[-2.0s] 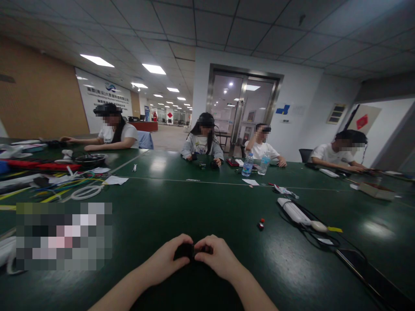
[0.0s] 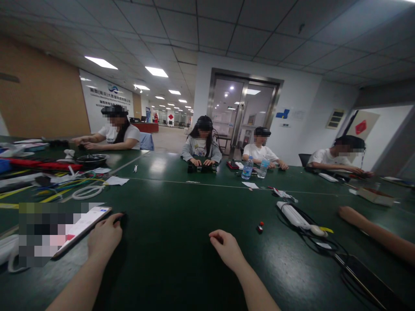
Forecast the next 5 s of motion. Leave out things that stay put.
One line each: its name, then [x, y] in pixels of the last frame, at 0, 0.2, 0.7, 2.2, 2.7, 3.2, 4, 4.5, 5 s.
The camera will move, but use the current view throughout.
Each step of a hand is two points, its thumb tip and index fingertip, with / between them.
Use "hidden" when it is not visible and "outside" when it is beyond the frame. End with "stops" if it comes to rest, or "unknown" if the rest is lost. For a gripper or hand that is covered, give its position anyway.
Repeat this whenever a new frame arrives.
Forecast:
small black device: [118, 222] [118, 222] [119, 222] hidden [119, 221] [170, 229] [192, 252] stops
right hand: [213, 240]/[209, 236] [213, 240]/[209, 236] [212, 240]/[209, 237] [212, 241]/[209, 237] [212, 241]/[208, 237] [211, 241]/[207, 237] [203, 248]/[202, 241] [225, 225]/[227, 220] [228, 223]/[226, 223]

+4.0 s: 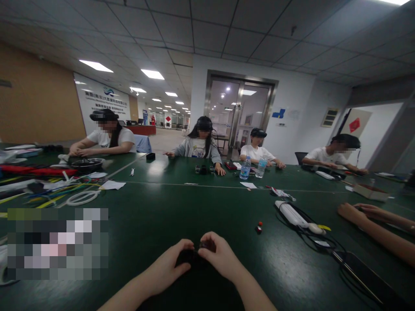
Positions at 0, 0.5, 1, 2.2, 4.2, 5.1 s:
small black device: [190, 256] [190, 257] [190, 258] [185, 256] [109, 223] [115, 225]
left hand: [189, 268]/[196, 249] [188, 267]/[195, 253] [187, 267]/[195, 255] [187, 266]/[195, 249] [110, 225]/[101, 218] [118, 226]/[112, 219]
right hand: [202, 251]/[201, 244] [224, 226]/[225, 222] [227, 224]/[224, 225] [198, 263]/[192, 256] [218, 237]/[214, 235] [218, 237]/[213, 234]

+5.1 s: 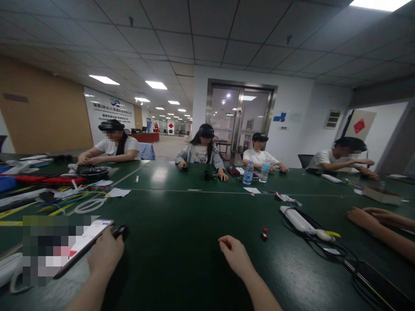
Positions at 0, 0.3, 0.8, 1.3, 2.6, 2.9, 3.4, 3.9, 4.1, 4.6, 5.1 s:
small black device: [121, 232] [170, 239] [193, 267] [195, 265] [193, 265] [189, 265] [189, 266] [188, 266] [188, 266] [177, 245] [122, 232]
left hand: [123, 233]/[117, 227] [167, 246]/[168, 229] [190, 280]/[198, 251] [190, 277]/[198, 255] [190, 275]/[197, 258] [190, 275]/[193, 266] [190, 274]/[193, 269] [190, 275]/[193, 269] [191, 275]/[194, 270] [171, 253]/[182, 247] [119, 232]/[119, 227]
right hand: [222, 244]/[218, 242] [217, 247]/[213, 243] [205, 265]/[203, 257] [231, 228]/[231, 228] [210, 245]/[209, 240] [199, 269]/[197, 262] [198, 273]/[195, 266] [199, 273]/[196, 265] [198, 274]/[196, 266] [209, 257]/[206, 251] [226, 243]/[222, 239]

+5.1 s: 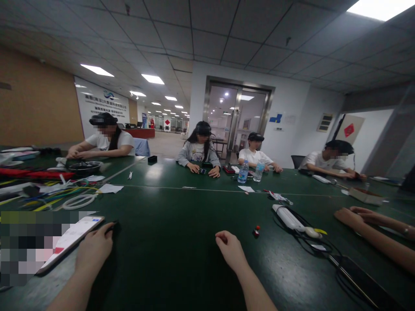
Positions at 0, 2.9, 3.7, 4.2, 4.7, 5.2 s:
small black device: [113, 228] hidden [186, 262] stops
right hand: [218, 239]/[215, 236] [216, 243]/[212, 240] [197, 264]/[196, 255] [221, 228]/[221, 225] [223, 228]/[222, 227] [218, 230]/[219, 227]

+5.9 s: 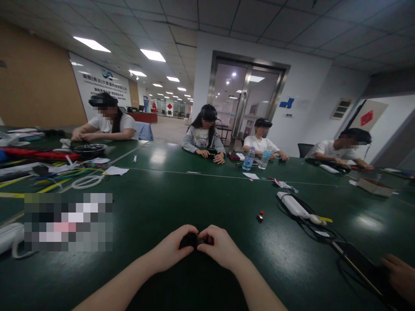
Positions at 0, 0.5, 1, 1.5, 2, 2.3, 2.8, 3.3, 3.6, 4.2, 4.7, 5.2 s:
small black device: [192, 240] [191, 241] [198, 237] [129, 207] [123, 207] [122, 206] [121, 207] [121, 208] [121, 208] [121, 209] [118, 209] [132, 208]
left hand: [192, 250]/[200, 235] [192, 250]/[198, 239] [186, 244]/[198, 240] [128, 209]/[132, 203] [119, 209]/[122, 204] [119, 209]/[121, 204] [119, 210]/[120, 203] [120, 209]/[121, 203] [120, 209]/[121, 203] [119, 210]/[120, 203] [117, 210]/[116, 204] [133, 209]/[135, 204]
right hand: [200, 249]/[197, 242] [199, 251]/[197, 243] [203, 247]/[201, 235] [213, 230]/[211, 225] stops

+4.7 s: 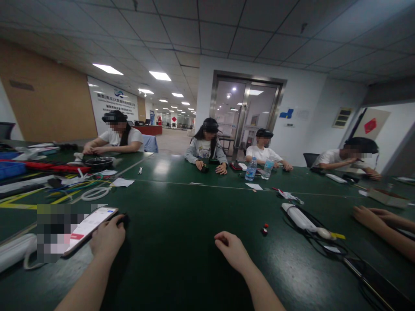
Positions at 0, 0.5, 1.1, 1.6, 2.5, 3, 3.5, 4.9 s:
small black device: [123, 220] [136, 219] [196, 255] [197, 256] [197, 256] [196, 255] [193, 255] [197, 254]
left hand: [122, 222]/[121, 216] [137, 221]/[139, 215] [194, 267]/[200, 236] [193, 264]/[199, 241] [194, 264]/[202, 246] [193, 265]/[200, 243] [194, 265]/[202, 249] [192, 263]/[204, 258]
right hand: [218, 242]/[215, 238] [218, 242]/[215, 237] [210, 246]/[209, 241] [230, 223]/[230, 221] [231, 225]/[230, 225] [208, 244]/[209, 238] [201, 264]/[199, 257] [204, 260]/[203, 257]

